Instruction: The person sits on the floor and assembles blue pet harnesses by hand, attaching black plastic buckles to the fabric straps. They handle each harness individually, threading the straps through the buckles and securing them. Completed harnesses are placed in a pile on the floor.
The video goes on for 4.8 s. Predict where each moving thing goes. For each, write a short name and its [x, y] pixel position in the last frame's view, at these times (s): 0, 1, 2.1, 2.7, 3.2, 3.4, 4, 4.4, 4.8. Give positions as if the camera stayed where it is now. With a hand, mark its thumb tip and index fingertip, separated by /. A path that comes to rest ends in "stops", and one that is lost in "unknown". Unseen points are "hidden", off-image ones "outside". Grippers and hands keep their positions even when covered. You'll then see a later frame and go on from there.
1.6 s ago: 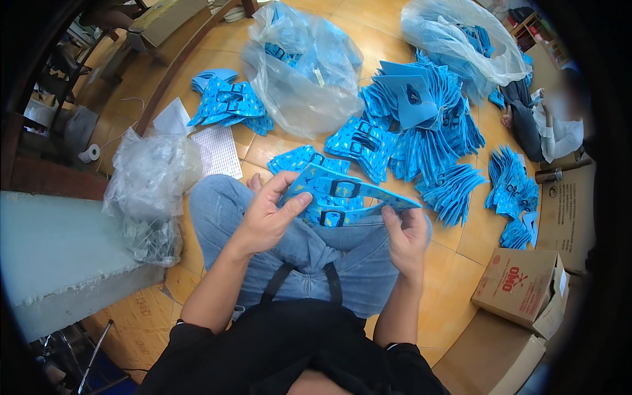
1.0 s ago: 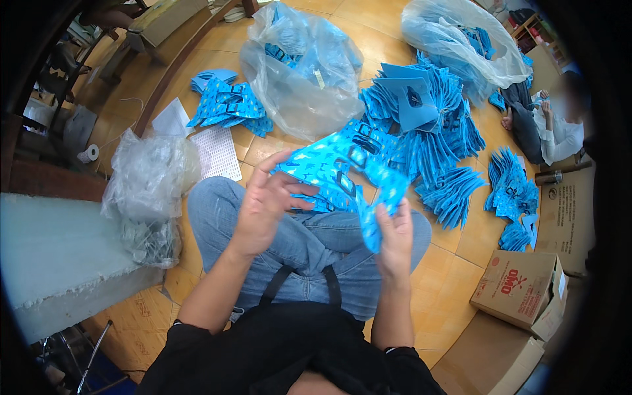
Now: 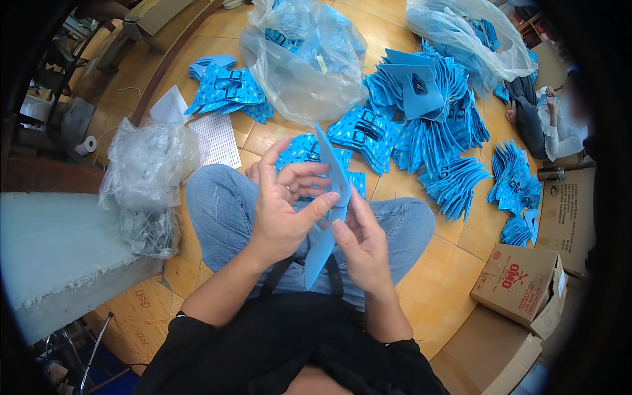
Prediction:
blue patterned harness piece with black buckles: [336, 202] [330, 204] [337, 181] [329, 205] [301, 199] [281, 198] [311, 174] [309, 165] [324, 173]
left hand: [331, 196]/[301, 151] [331, 201]/[329, 194] [325, 204]/[324, 199] [324, 198]/[323, 201] [297, 194]/[297, 195] [271, 190]/[269, 191] [237, 150]/[233, 145] [237, 151]/[236, 151] [201, 137]/[207, 136]
right hand: [332, 225]/[347, 181] [319, 233]/[339, 182] [321, 220]/[345, 180] [325, 226]/[331, 187] [301, 222]/[310, 182] [290, 217]/[293, 181] [317, 185]/[326, 163] [314, 178]/[325, 156] [310, 197]/[342, 159]

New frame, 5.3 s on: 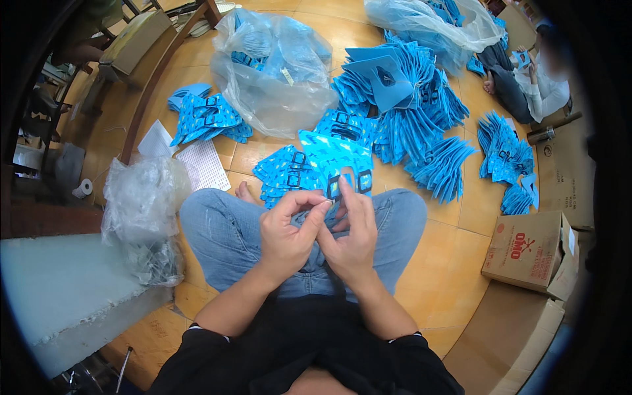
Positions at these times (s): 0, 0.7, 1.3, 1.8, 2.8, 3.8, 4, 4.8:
blue patterned harness piece with black buckles: [339, 178] [318, 186] [255, 145] [205, 116] stops
blue patterned harness piece with black buckles: [298, 178] [298, 178] [298, 178] [300, 178] [331, 175] [329, 186] [330, 186] [322, 165]
left hand: [323, 206]/[320, 202] [302, 208]/[294, 178] [240, 164]/[238, 153] [256, 166]/[251, 155] [290, 166]/[300, 164] [279, 185]/[284, 173] [278, 187]/[281, 176] [267, 179]/[275, 168]
right hand: [314, 219]/[342, 179] [309, 224]/[326, 182] [327, 198]/[328, 174] [322, 178]/[335, 161] [380, 177]/[376, 166] [382, 188]/[385, 172] [383, 189]/[386, 173] [381, 186]/[373, 166]

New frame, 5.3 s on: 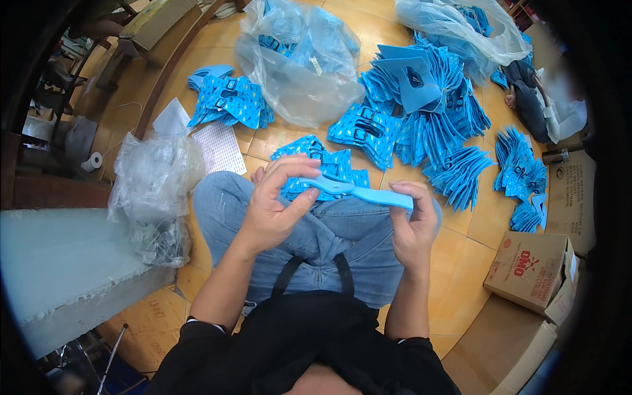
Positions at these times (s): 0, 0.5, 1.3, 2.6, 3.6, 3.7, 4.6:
blue patterned harness piece with black buckles: [351, 192] [354, 185] [369, 129] [364, 122] stops
blue patterned harness piece with black buckles: [331, 173] [333, 177] [335, 183] [342, 181] [344, 177] [346, 176] [350, 147]
left hand: [311, 194]/[313, 175] [320, 200]/[327, 191] [316, 205]/[318, 186] [298, 169]/[309, 164] [294, 172]/[297, 161] [295, 172]/[298, 162] [265, 160]/[287, 153]
right hand: [390, 200]/[395, 190] [396, 200]/[403, 189] [387, 144]/[401, 138] [400, 181]/[390, 172] [397, 183]/[400, 169] [397, 184]/[401, 169] [407, 181]/[385, 172]

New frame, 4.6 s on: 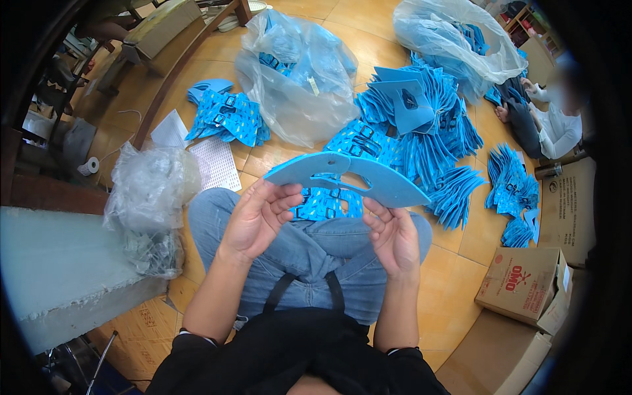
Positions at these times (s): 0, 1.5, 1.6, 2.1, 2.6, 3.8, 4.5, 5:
blue patterned harness piece with black buckles: [344, 173] [373, 132] [370, 137] [362, 143] stops
blue patterned harness piece with black buckles: [328, 202] [328, 202] [328, 202] [328, 203] [315, 187] [336, 181] [342, 198] [342, 196]
left hand: [261, 180]/[283, 174] [317, 202]/[317, 196] [324, 209]/[322, 200] [315, 217]/[313, 197] [282, 191]/[286, 181] [277, 190]/[290, 179] [293, 195]/[297, 185] [293, 196]/[293, 180]
right hand: [398, 202]/[377, 193] [391, 165]/[387, 161] [388, 165]/[386, 161] [383, 163]/[390, 157] [355, 176]/[350, 171] [397, 201]/[389, 182] [389, 207]/[385, 194] [389, 208]/[385, 195]

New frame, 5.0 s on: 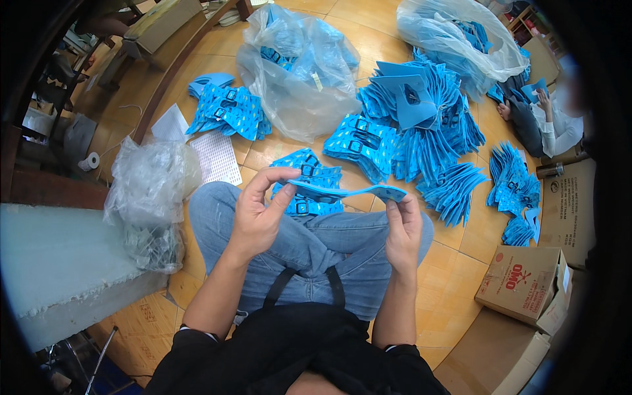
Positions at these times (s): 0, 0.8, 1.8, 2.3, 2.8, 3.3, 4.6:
blue patterned harness piece with black buckles: [344, 191] [341, 169] [326, 199] [355, 141] [368, 136] stops
blue patterned harness piece with black buckles: [308, 200] [308, 200] [308, 200] [308, 200] [308, 200] [328, 188] [311, 206]
left hand: [294, 190]/[294, 174] [273, 176]/[286, 165] [303, 186]/[312, 183] [296, 168]/[298, 167] [311, 193]/[306, 174] [302, 196]/[299, 179] [286, 186]/[293, 174]
right hand: [391, 203]/[387, 190] [423, 198]/[389, 183] [354, 202]/[344, 198] [396, 153]/[387, 157] [394, 155]/[399, 150] [327, 195]/[336, 181] [385, 199]/[386, 187]

